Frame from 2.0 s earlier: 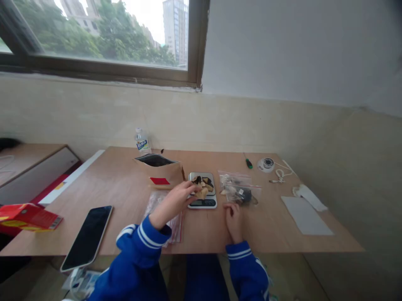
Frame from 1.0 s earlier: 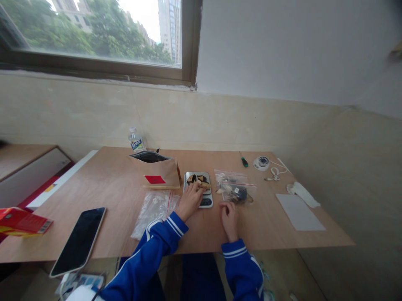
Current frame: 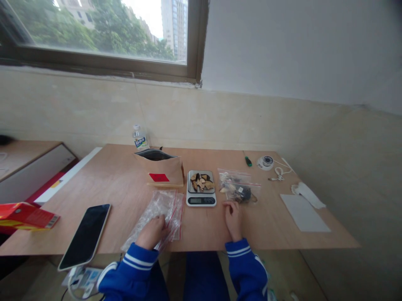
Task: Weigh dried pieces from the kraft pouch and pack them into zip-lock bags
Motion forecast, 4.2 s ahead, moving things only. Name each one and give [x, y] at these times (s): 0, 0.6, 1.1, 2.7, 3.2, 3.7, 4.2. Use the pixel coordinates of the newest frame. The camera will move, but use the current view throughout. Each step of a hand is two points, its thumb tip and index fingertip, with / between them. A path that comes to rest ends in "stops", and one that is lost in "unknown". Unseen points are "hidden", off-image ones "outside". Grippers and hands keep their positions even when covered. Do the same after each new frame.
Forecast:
clear zip-lock bag: [166, 214] [180, 217] [188, 217] hidden [189, 219] [188, 222] [189, 223]
bunch of pale dried slices: [203, 184] [203, 184] [203, 184] [199, 185] [200, 191] [193, 214] hidden
left hand: [165, 227]/[165, 228] [182, 209]/[178, 202] [172, 209]/[172, 208] unknown
right hand: [228, 206]/[223, 205] [183, 214]/[186, 210] [210, 207]/[209, 212] [203, 188]/[200, 180] [203, 196]/[200, 186] [194, 217]/[185, 204] [195, 189]/[192, 185]

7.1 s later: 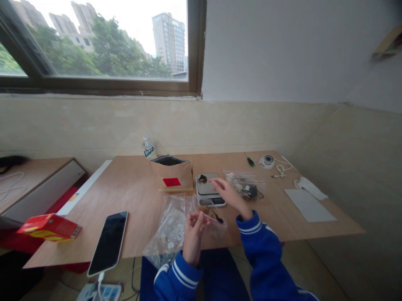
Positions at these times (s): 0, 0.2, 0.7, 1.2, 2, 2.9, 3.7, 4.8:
clear zip-lock bag: [210, 222] [209, 222] [206, 217] [207, 215] [210, 207] [218, 215] [217, 217] [210, 221]
dark dried slice: [202, 178] [203, 178] [211, 178] [204, 202] [203, 201] [210, 214] [210, 215] hidden
left hand: [205, 212]/[203, 216] [203, 213]/[201, 217] [202, 209]/[200, 213] [201, 207]/[198, 210] [191, 204]/[190, 199] [200, 204]/[200, 205] [201, 208]/[200, 207] [205, 214]/[206, 212]
right hand: [212, 183]/[207, 181] [206, 181]/[203, 174] [212, 182]/[210, 174] [217, 198]/[209, 190] [223, 206]/[215, 199] [236, 210]/[231, 205] [238, 207]/[234, 206] [208, 211]/[208, 214]

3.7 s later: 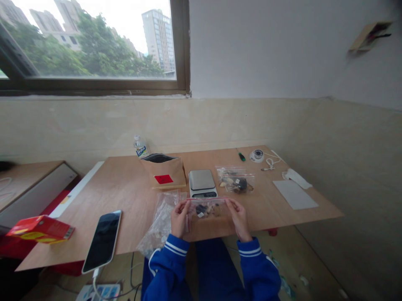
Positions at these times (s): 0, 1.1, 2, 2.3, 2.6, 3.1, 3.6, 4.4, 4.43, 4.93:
clear zip-lock bag: [207, 210] [200, 214] [202, 214] [201, 215] [201, 215] [204, 215] [205, 213] [205, 213] [205, 213] [243, 198]
left hand: [191, 202]/[191, 202] [195, 207]/[196, 206] [197, 209]/[197, 208] [197, 210]/[199, 209] [197, 212]/[199, 211] [196, 211]/[198, 210] [194, 210]/[195, 209] [190, 204]/[192, 204] [190, 204]/[193, 204] [160, 179]/[166, 175]
right hand: [227, 200]/[224, 199] [198, 205]/[199, 208] [201, 212]/[200, 202] [201, 205]/[201, 210] [201, 210]/[199, 207] [207, 207]/[205, 211] [215, 203]/[213, 209] [222, 202]/[220, 206] [222, 202]/[220, 206] [250, 183]/[251, 182]

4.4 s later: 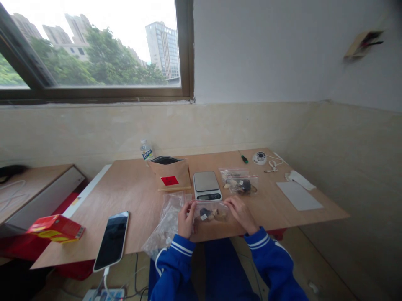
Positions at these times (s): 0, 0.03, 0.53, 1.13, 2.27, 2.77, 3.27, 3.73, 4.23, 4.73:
kraft pouch with red label: [170, 171] [170, 171] [170, 171] [174, 179] [176, 186] [175, 181] [176, 180] [176, 181] [175, 182] [172, 183]
clear zip-lock bag: [211, 212] [211, 212] [247, 198] [242, 193] stops
bunch of dark and pale dried slices: hidden hidden hidden hidden hidden hidden [195, 172] [200, 181] stops
left hand: [196, 204]/[198, 204] [196, 204]/[198, 204] [168, 179]/[173, 175] [163, 173]/[162, 177] [178, 194]/[178, 195] [171, 187]/[171, 189] [166, 182]/[165, 185] [167, 184]/[166, 188] [162, 180]/[162, 184] [155, 183]/[154, 185]
right hand: [227, 201]/[225, 206] [227, 202]/[225, 206] [253, 183]/[254, 183] [188, 187]/[178, 183] unknown

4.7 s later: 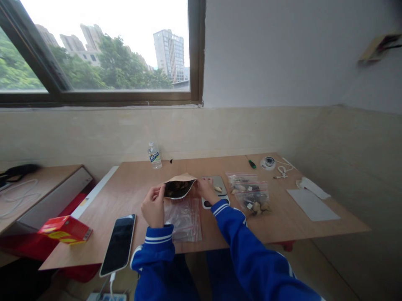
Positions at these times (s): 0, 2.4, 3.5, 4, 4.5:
left hand: [164, 186]/[163, 189] [174, 201]/[173, 199] [172, 195]/[171, 194] [181, 200]/[180, 201] [180, 200]/[179, 202]
right hand: [198, 186]/[196, 180] [183, 203]/[173, 200] [214, 191]/[210, 184] unknown

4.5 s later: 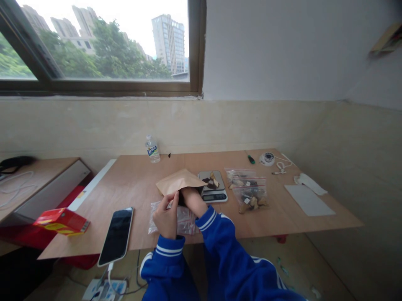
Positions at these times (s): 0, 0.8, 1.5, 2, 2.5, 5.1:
left hand: [178, 195]/[177, 196] [170, 192]/[168, 192] [181, 192]/[179, 191] [181, 197]/[179, 195] stops

